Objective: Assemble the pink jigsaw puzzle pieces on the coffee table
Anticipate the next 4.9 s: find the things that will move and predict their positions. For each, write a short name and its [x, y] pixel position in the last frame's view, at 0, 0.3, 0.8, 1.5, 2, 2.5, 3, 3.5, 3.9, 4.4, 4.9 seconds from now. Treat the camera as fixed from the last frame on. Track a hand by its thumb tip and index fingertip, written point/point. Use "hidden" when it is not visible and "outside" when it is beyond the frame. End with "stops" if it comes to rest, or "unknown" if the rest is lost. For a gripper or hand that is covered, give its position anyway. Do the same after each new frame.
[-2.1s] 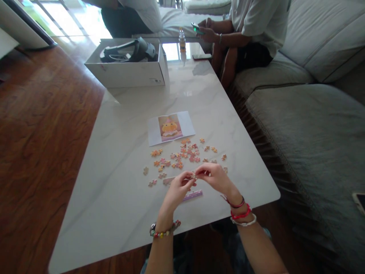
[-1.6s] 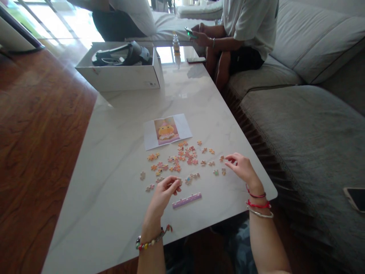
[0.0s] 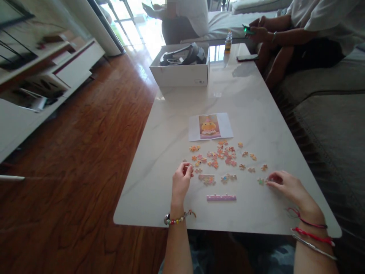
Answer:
grey-beige puzzle piece: [185, 161] [185, 161] [185, 161] [185, 161] [185, 161] [185, 161] [184, 161] [190, 165] [220, 169] [219, 171] [219, 172]
left hand: [193, 166]/[193, 166] [196, 168]/[194, 169] [199, 168]/[199, 165] [195, 163]/[193, 163] [199, 168]/[199, 168] [177, 168]/[177, 170] [188, 164]/[185, 159] [190, 165]/[188, 165] [221, 171]/[216, 172] [221, 173]/[221, 170] [217, 172]/[218, 171]
right hand: [267, 179]/[272, 183] [270, 180]/[273, 182] [275, 179]/[271, 178] [258, 163]/[256, 160] [227, 166]/[225, 160] [231, 176]/[229, 178] [238, 171]/[237, 169] [237, 167]/[234, 166] [221, 175]/[219, 172] [227, 173]/[225, 173] [231, 167]/[230, 168]

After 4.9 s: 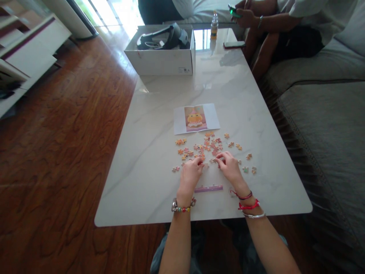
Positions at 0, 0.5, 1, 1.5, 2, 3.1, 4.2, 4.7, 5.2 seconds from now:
grey-beige puzzle piece: [205, 165] [205, 168] [200, 170] [200, 170] [202, 166] [200, 171] [200, 169] [199, 170] hidden
left hand: [202, 165]/[204, 164] [196, 174]/[198, 171] [196, 176]/[197, 172] [198, 178]/[202, 172] [197, 172]/[198, 174] [199, 171]/[198, 172] [196, 173]/[198, 169] [196, 173]/[198, 170] [189, 169]/[193, 165]
right hand: [217, 159]/[216, 160] [209, 169]/[206, 170] [204, 169]/[202, 170] [203, 169]/[202, 172] [208, 170]/[207, 171] [204, 173]/[205, 174] [205, 174]/[202, 172] [204, 173]/[203, 172] [208, 170]/[206, 169]

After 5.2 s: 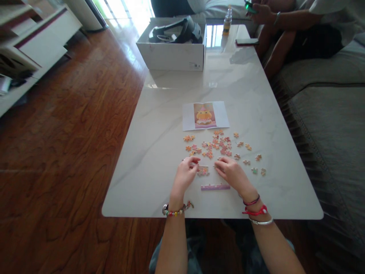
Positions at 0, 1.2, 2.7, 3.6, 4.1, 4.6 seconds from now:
left hand: [198, 166]/[201, 162] [196, 174]/[200, 170] [205, 173]/[206, 168] stops
right hand: [217, 168]/[214, 167] [205, 174]/[206, 173] [213, 169]/[214, 166] [213, 169]/[209, 167] stops

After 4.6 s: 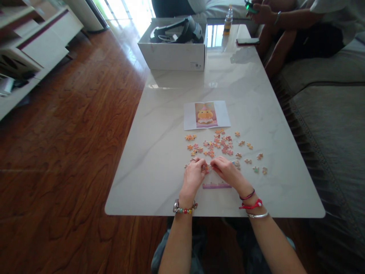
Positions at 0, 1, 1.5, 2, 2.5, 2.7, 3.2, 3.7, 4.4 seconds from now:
right hand: [214, 166]/[211, 169] [211, 169]/[208, 172] [215, 168]/[211, 166] [217, 164]/[215, 166] [223, 169]/[223, 164] [225, 168]/[222, 163] [215, 170]/[216, 169] [211, 169]/[210, 171] [215, 169]/[213, 168]

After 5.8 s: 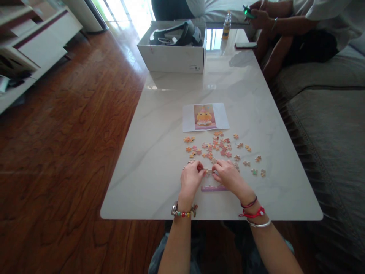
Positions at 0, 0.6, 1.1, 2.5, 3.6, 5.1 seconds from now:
blue-grey puzzle piece: hidden hidden hidden [231, 165] [211, 167] [217, 169]
left hand: [204, 171]/[203, 171] [205, 170]/[203, 169] [205, 169]/[203, 169] [214, 167]/[216, 161] [204, 171]/[204, 169] [208, 173]/[211, 171]
right hand: [214, 173]/[213, 173] [213, 171]/[213, 173] [215, 169]/[210, 167] [235, 167]/[232, 162] [215, 170]/[213, 171] [223, 168]/[218, 165]

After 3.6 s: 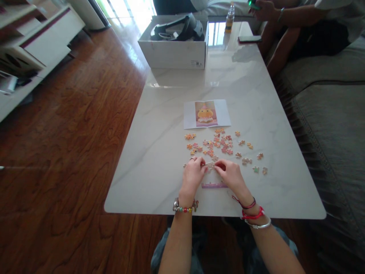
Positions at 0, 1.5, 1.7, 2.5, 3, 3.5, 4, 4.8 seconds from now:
blue-grey puzzle piece: [212, 164] [218, 166] [220, 165] [216, 166] [218, 167] [216, 167] stops
left hand: [205, 168]/[205, 166] [209, 170]/[212, 168] [209, 169]/[211, 168] [208, 169]/[210, 168] [211, 167]/[213, 165] [214, 165]/[216, 166] [216, 171]/[216, 170] [209, 170]/[209, 168]
right hand: [216, 167]/[214, 168] [224, 165]/[220, 162] [224, 166]/[221, 163] [221, 166]/[216, 165] [221, 167]/[218, 162] [219, 172]/[215, 163] [219, 170]/[216, 160] [219, 165]/[215, 167]

